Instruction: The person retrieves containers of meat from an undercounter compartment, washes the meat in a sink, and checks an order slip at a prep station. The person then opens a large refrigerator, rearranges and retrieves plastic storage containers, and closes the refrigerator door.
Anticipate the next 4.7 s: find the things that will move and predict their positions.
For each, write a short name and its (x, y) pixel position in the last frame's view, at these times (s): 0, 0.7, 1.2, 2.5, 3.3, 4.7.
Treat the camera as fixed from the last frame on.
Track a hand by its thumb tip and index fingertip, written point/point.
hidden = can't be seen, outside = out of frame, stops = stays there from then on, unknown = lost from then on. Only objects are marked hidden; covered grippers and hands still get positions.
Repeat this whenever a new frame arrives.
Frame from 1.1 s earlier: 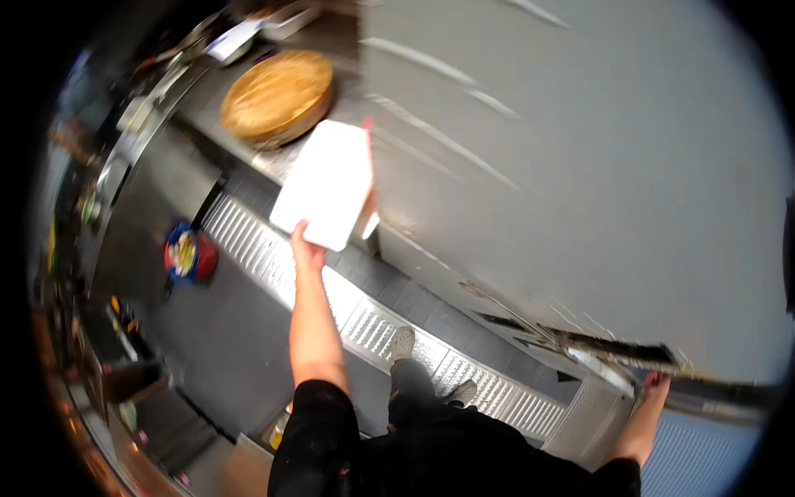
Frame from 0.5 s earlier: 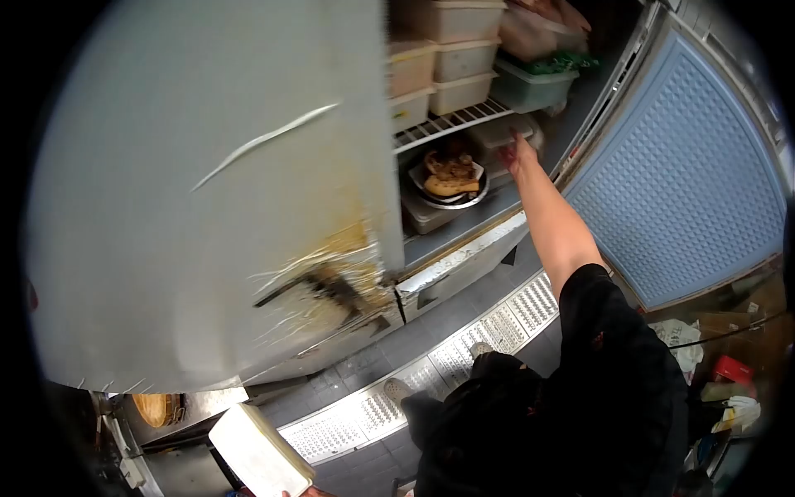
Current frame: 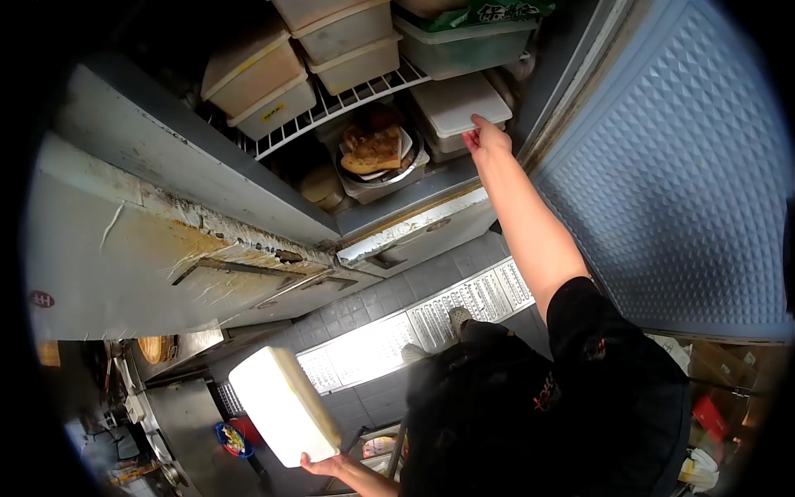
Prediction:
cream-lidded plastic storage container: (284, 405) (342, 347) (403, 253) (465, 117) (437, 134) (469, 115)
white-lidded plastic storage container: (460, 106) (483, 137) (553, 270) (595, 258) (507, 128) (469, 85)
left hand: (302, 455)/(297, 435) (325, 421)/(321, 383) (369, 335)/(362, 300) (488, 134)/(468, 152) (425, 130)/(466, 124) (265, 273)/(230, 277)
right hand: (473, 114)/(476, 118) (518, 165)/(512, 163) (584, 314)/(578, 296) (644, 301)/(624, 274) (561, 167)/(548, 159) (539, 266)/(528, 267)

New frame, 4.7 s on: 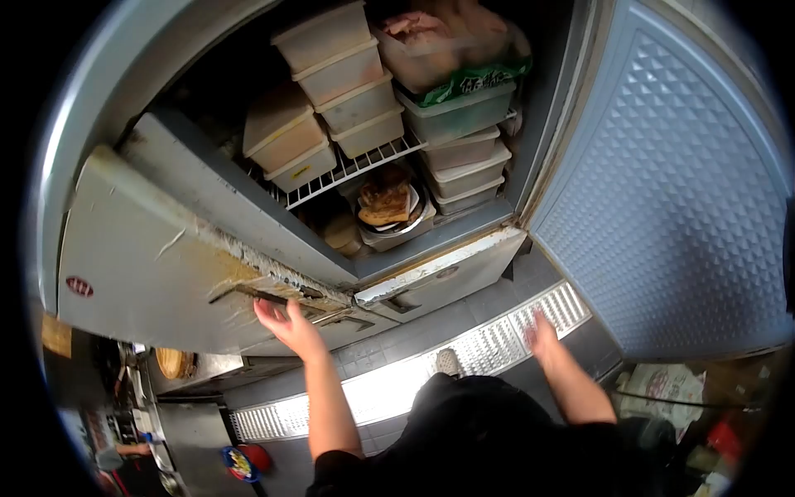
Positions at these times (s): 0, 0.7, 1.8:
refrigerator door with blue textured lining: (665, 199) (656, 213) (397, 114)
left hand: (291, 302)/(260, 303) (270, 283)/(260, 292) (351, 412)/(353, 417)
right hand: (539, 306)/(530, 308) (671, 356)/(662, 344) (519, 425)/(531, 407)

